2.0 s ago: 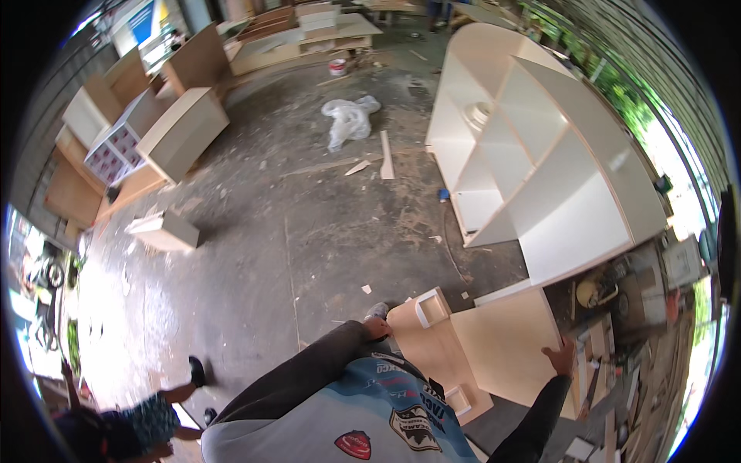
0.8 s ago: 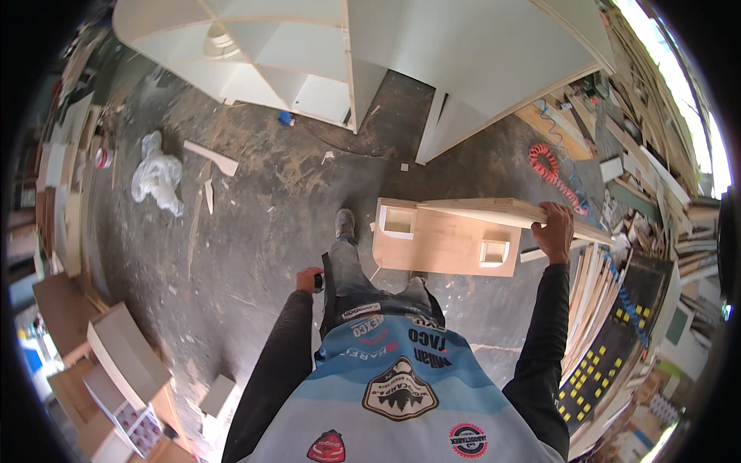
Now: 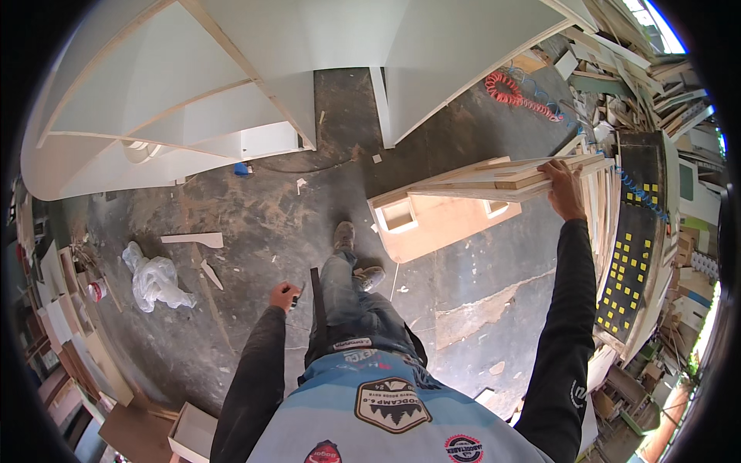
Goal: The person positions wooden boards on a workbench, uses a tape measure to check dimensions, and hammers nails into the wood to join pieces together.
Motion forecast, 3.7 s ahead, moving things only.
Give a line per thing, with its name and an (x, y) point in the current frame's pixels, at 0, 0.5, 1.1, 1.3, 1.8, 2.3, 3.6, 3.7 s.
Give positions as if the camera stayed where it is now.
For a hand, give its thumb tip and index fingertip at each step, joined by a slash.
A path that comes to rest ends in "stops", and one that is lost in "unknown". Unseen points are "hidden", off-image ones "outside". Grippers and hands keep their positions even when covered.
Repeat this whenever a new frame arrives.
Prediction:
large plywood panel with edge strips: (500, 182) (500, 183) (502, 181) (503, 180) (504, 180) (515, 171) (488, 199) (489, 196)
small black tape measure: (294, 301) (286, 320) (290, 296) (287, 295) (289, 285) (295, 235) hidden hidden
left hand: (296, 289)/(296, 292) (288, 310)/(290, 311) (294, 284)/(295, 286) (292, 284)/(293, 286) (293, 274)/(294, 276) (299, 221)/(298, 221) (360, 188)/(363, 181) (360, 187)/(362, 180)
right hand: (551, 186)/(541, 172) (550, 189)/(539, 172) (548, 196)/(540, 178) (548, 197)/(541, 179) (545, 194)/(542, 172) (502, 205)/(536, 179) (560, 253)/(565, 254) (561, 251)/(566, 252)

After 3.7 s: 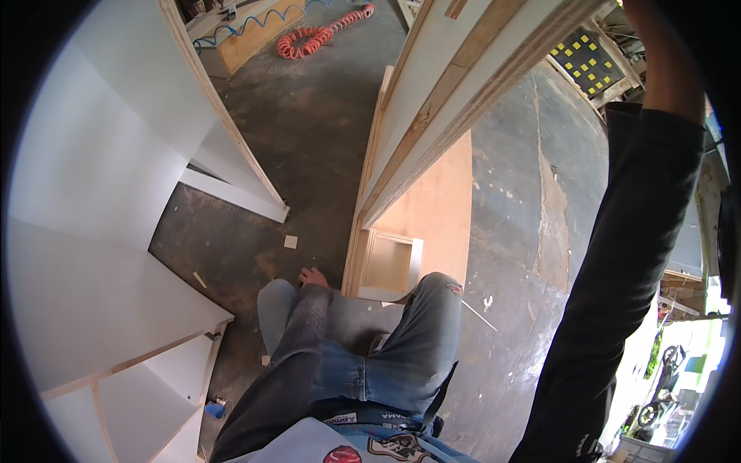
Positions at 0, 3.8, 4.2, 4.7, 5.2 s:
large plywood panel with edge strips: (457, 87) hidden (419, 134) (423, 121) (429, 116)
small plywood foot frame with curved white side: (390, 264) (367, 260) stops
left hand: (322, 281)/(316, 272) (345, 296)/(356, 275) (346, 297)/(357, 280) (345, 298)/(357, 279) (345, 298)/(356, 274)

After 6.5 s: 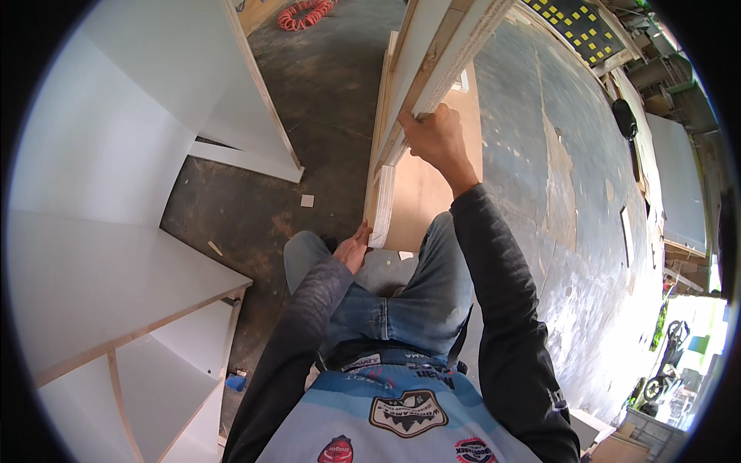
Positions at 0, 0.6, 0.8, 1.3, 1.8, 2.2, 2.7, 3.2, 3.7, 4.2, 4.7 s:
large plywood panel with edge strips: (428, 69) (425, 73) (425, 73) (423, 73) (420, 74) (430, 66) (442, 48) (439, 39) (431, 48) (422, 66) (431, 78)
right hand: (404, 114)/(409, 123) (400, 121)/(421, 131) (399, 121)/(420, 129) (404, 113)/(421, 119) (401, 112)/(420, 117) (403, 114)/(419, 118) (407, 114)/(421, 119) (410, 113)/(417, 125) (404, 115)/(411, 119) (406, 118)/(415, 123) (407, 121)/(418, 124)

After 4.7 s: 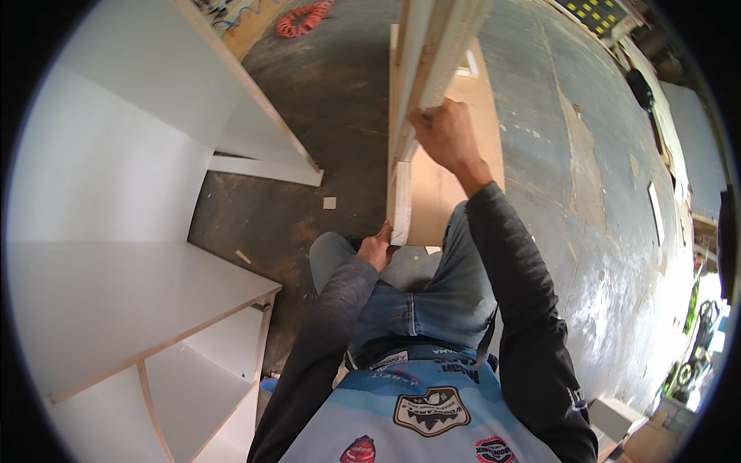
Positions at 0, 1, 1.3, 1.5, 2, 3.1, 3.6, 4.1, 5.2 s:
large plywood panel with edge strips: (431, 67) (437, 60) (428, 60) (421, 57) (401, 45) (428, 62) (417, 59) (422, 62) (413, 66)
right hand: (413, 114)/(425, 116) (414, 117)/(428, 121) (410, 114)/(424, 120) (407, 110)/(421, 115) (401, 109)/(417, 115) (409, 108)/(422, 112) (399, 106)/(415, 112) (402, 105)/(412, 109) (406, 107)/(418, 113)

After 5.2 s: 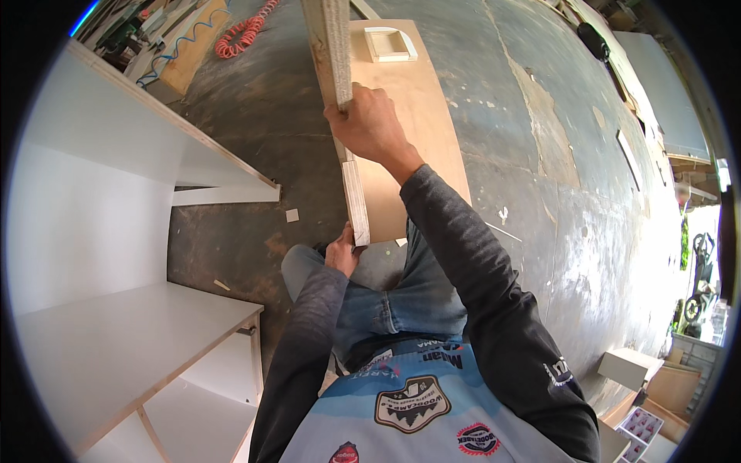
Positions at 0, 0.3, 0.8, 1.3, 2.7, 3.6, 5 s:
large plywood panel with edge strips: (332, 64) (331, 65) (346, 63) (337, 65) (340, 63) (348, 45) outside
left hand: (363, 247)/(353, 228) (361, 248)/(352, 224) (360, 246)/(347, 222) (360, 246)/(349, 221) (359, 246)/(348, 222) (361, 243)/(350, 224) (370, 255)/(336, 219)
right hand: (332, 108)/(348, 110) (333, 108)/(350, 111) (339, 107)/(359, 111) (338, 106)/(351, 108) (337, 106)/(351, 109) (336, 107)/(357, 110) outside

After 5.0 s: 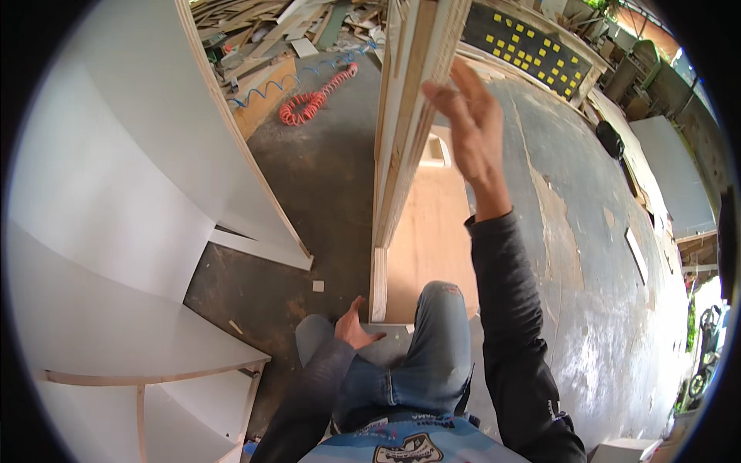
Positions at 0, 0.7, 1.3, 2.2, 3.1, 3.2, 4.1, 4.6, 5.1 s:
large plywood panel with edge strips: (408, 116) (411, 40) (362, 79) (298, 106) (302, 162) (302, 160) (291, 165) (287, 171) (287, 171)
left hand: (382, 335)/(359, 299) outside outside/(344, 7) (289, 45)/(277, 54) (273, 108)/(261, 110) (267, 112)/(256, 112) (244, 142)/(226, 117) (395, 282)/(365, 242) (366, 386)/(361, 391)
right hand: (432, 87)/(449, 64) (449, 44)/(437, 40) (573, 421)/(565, 425) (548, 428)/(526, 437) (526, 442)/(505, 448) (522, 438)/(502, 446) unknown

